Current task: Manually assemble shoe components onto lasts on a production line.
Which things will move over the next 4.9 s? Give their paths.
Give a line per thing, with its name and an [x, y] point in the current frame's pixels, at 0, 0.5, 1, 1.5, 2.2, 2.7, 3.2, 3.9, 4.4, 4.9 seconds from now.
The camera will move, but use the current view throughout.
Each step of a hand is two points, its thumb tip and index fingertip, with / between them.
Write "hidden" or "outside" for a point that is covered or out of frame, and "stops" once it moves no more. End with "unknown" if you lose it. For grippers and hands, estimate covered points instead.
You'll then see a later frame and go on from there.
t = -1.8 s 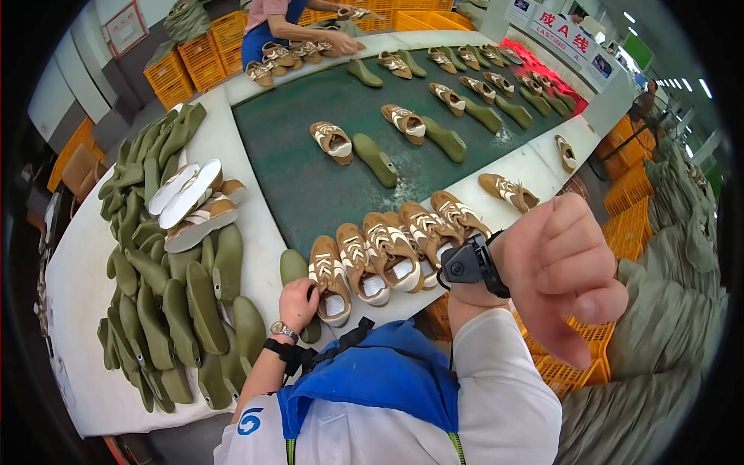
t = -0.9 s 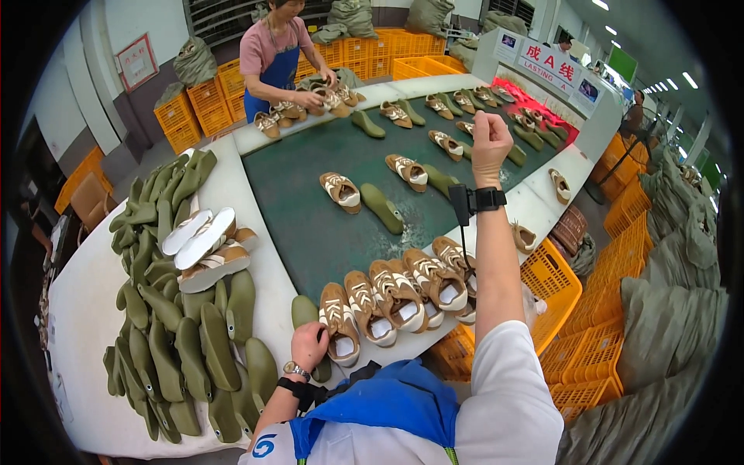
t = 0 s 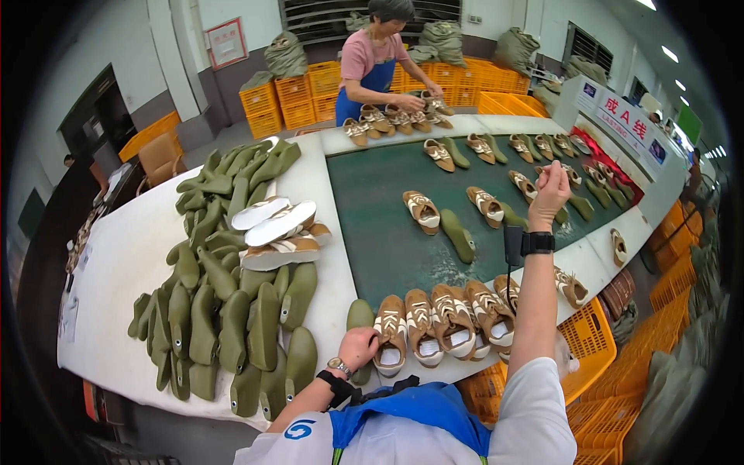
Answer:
green shoe last: [360, 325] [360, 325] [360, 325] [360, 325] [360, 325] [351, 336] [380, 242] [408, 238] stops
brown and white sneaker upper: [389, 334] [389, 334] [389, 334] [384, 328] [384, 325] [384, 329] [384, 329] [392, 330] [382, 324] [382, 319]
left hand: [376, 338]/[376, 336] [367, 335]/[365, 333] [386, 334]/[383, 334] [373, 337]/[373, 336] [377, 339]/[377, 335] [355, 350]/[348, 330] [393, 272]/[392, 262] [399, 357]/[403, 321] [366, 333]/[371, 312] [367, 325]/[368, 307]
right hand: [556, 161]/[544, 170] [465, 164]/[459, 181] [404, 342]/[396, 328] [401, 364]/[399, 351] [381, 352]/[382, 347] [364, 343]/[358, 320] [380, 258]/[388, 242] [412, 278]/[408, 267] [380, 343]/[378, 324] [382, 324]/[377, 304]

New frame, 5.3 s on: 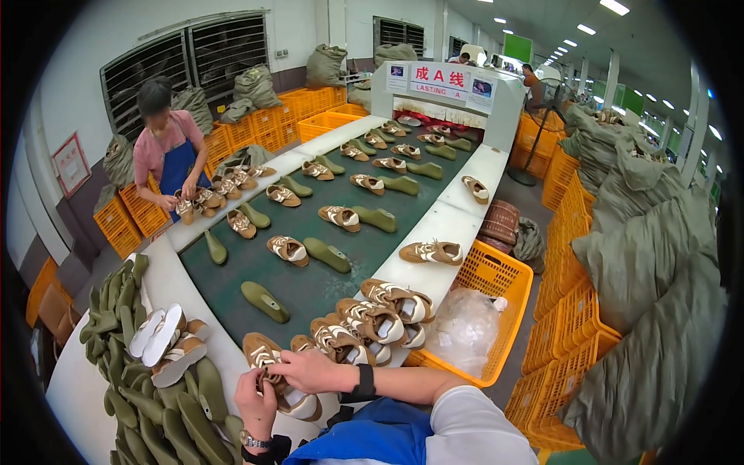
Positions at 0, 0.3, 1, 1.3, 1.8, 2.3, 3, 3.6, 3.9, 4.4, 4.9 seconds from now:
brown and white sneaker upper: [276, 372] [277, 368] [283, 375] [284, 375] [272, 362] [269, 363] [252, 368] [263, 372] [250, 340] [239, 287] [245, 285]
left hand: [263, 380]/[260, 372] [265, 380]/[256, 366] [287, 386]/[278, 377] [292, 384]/[283, 382] [293, 377]/[290, 374] [302, 385]/[280, 365] [264, 383]/[252, 371] [272, 381]/[266, 379] [259, 352]/[239, 340] [276, 373]/[246, 361] unknown
right hand: [285, 375]/[273, 372] [289, 378]/[286, 378] [291, 378]/[284, 368] [292, 379]/[284, 370] [298, 370]/[286, 361] [297, 365]/[295, 357] [288, 405]/[279, 392] [289, 402]/[282, 388] [275, 360]/[270, 350] [257, 299]/[255, 293] [261, 300]/[261, 295]

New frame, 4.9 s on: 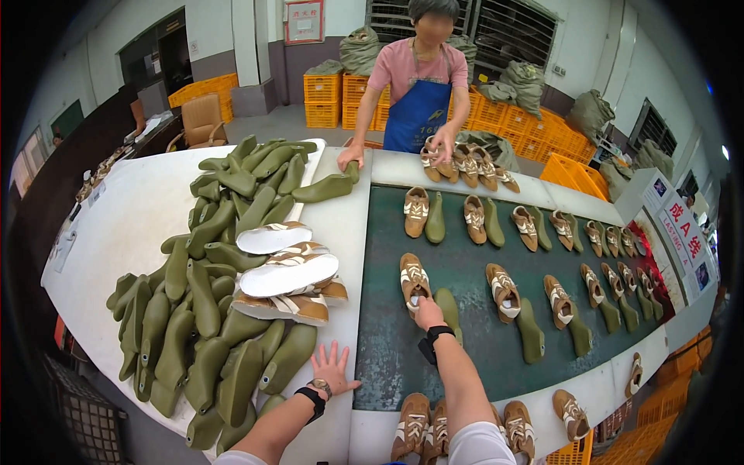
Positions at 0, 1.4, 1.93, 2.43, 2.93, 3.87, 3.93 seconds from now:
brown and white sneaker upper: [415, 285] [431, 305] stops
green shoe last: [289, 358] [289, 358] [289, 358] [289, 358] [289, 358] [309, 369] [315, 378]
brown and white sneaker upper: [281, 307] [281, 307] [281, 307] [281, 307] [279, 310] [288, 334] [288, 334]

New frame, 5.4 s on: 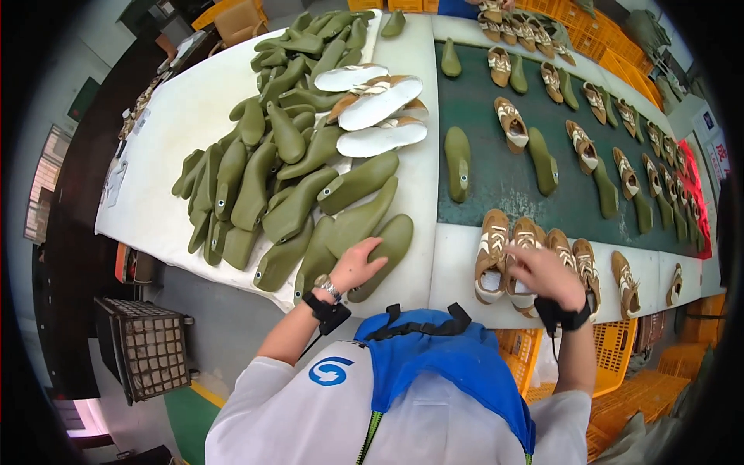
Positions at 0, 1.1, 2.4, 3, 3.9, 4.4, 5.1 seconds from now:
brown and white sneaker upper: [493, 255] [457, 217] [458, 191] [465, 215] [472, 188] [458, 201] [464, 115]
left hand: [378, 258]/[380, 236] [371, 164]/[386, 152] [441, 208]/[440, 194] [435, 194]/[442, 179] [466, 215]/[470, 181] [439, 208]/[444, 174] [416, 232]/[426, 202]
right hand: [516, 271]/[508, 252] [520, 183]/[485, 174] [469, 225]/[461, 205] [495, 221]/[490, 208] [496, 210]/[504, 200] [453, 225]/[458, 195] [467, 143]/[469, 134]

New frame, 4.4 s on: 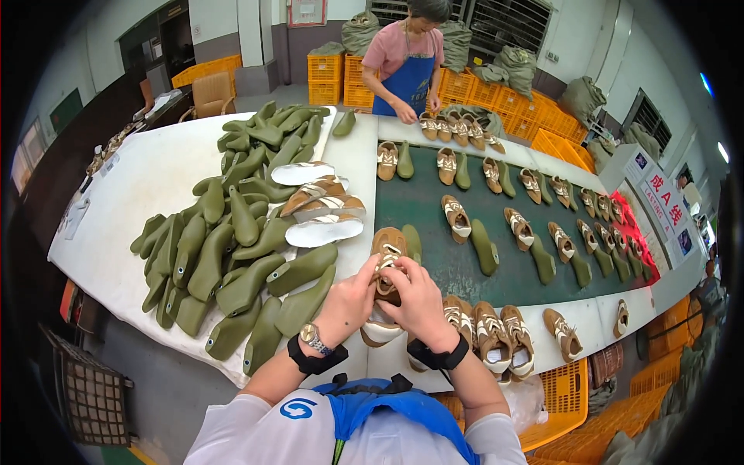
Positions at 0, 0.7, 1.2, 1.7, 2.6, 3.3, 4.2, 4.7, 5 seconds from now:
brown and white sneaker upper: [387, 279] [396, 205] stops
green shoe last: hidden hidden [334, 328] [356, 313] [364, 316] [367, 314] [364, 333] stops
green shoe last: [302, 269] [302, 269] [302, 269] [302, 269] [310, 263] [325, 282] [315, 305] [313, 295] [313, 295]
brown and white sneaker upper: [324, 229] [324, 229] [324, 229] [324, 229] [324, 229] [324, 229] [328, 243] [366, 254] [382, 267]
left hand: [372, 285]/[375, 257] [354, 311]/[363, 284] [327, 357]/[328, 331] [349, 313]/[346, 291] [304, 272]/[299, 255] [330, 291]/[318, 282] [323, 277]/[311, 265] [364, 285]/[342, 243] [366, 280]/[365, 270]
right hand: [384, 299]/[386, 274] [400, 234]/[402, 227] [402, 240]/[399, 233] [441, 336]/[435, 322] [348, 338]/[355, 318] [352, 338]/[359, 322] [349, 268]/[353, 249] [380, 279]/[384, 254] [385, 285]/[387, 259]

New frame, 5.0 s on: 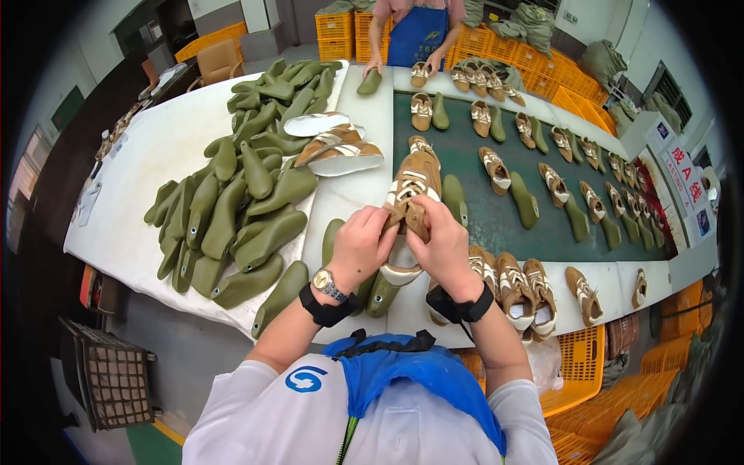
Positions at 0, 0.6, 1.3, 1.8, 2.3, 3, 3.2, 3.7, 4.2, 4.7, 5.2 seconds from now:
brown and white sneaker upper: [409, 209] [412, 175] [416, 200] [408, 228] [412, 218] [416, 225] [414, 222] [409, 227] [373, 245] [430, 261] [474, 242]
left hand: [392, 225]/[391, 213] [400, 166]/[395, 170] [400, 195]/[408, 178] [408, 220]/[413, 210] [422, 212]/[417, 211] [425, 217]/[432, 214] [423, 227]/[428, 232] [425, 234]/[419, 239] [385, 228]/[377, 233] [375, 246]/[377, 230] [357, 269]/[354, 264]
right hand: [413, 230]/[415, 200] [417, 184]/[415, 181] [414, 214]/[409, 214] [421, 219]/[425, 205] [438, 204]/[443, 181] [442, 216]/[435, 203] [441, 216]/[435, 198] [430, 227]/[424, 204] [389, 273]/[386, 248] [420, 305]/[423, 287] [469, 296]/[480, 282]

